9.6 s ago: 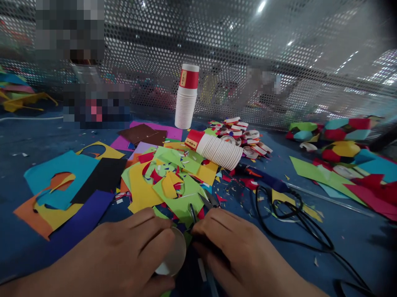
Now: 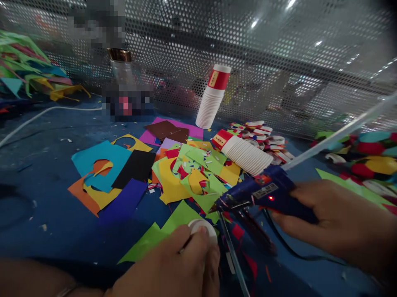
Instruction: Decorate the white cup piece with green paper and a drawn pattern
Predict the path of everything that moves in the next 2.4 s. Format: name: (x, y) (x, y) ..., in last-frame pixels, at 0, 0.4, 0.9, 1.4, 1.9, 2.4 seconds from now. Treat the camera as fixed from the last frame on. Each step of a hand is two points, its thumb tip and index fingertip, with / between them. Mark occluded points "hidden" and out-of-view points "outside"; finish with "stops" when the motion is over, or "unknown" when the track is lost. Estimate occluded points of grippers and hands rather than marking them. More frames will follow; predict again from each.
blue hot glue gun: hidden (286, 225) (278, 228) (277, 229) (279, 238) (287, 255)
left hand: (203, 267)/(213, 248) (210, 270)/(214, 247) (212, 270)/(208, 253) (217, 271)/(209, 258) (209, 273)/(210, 255) (210, 273)/(213, 258)

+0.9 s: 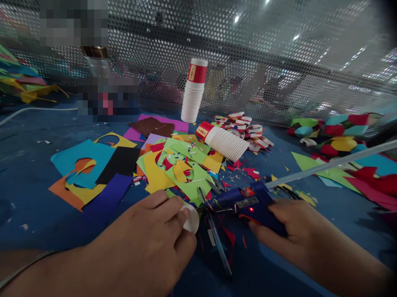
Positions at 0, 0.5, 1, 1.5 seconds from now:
blue hot glue gun: (251, 202) (251, 203) (252, 211) (258, 223)
right hand: (255, 216)/(265, 235) (252, 218)/(263, 235) (254, 228)/(262, 244) (260, 241)/(265, 258)

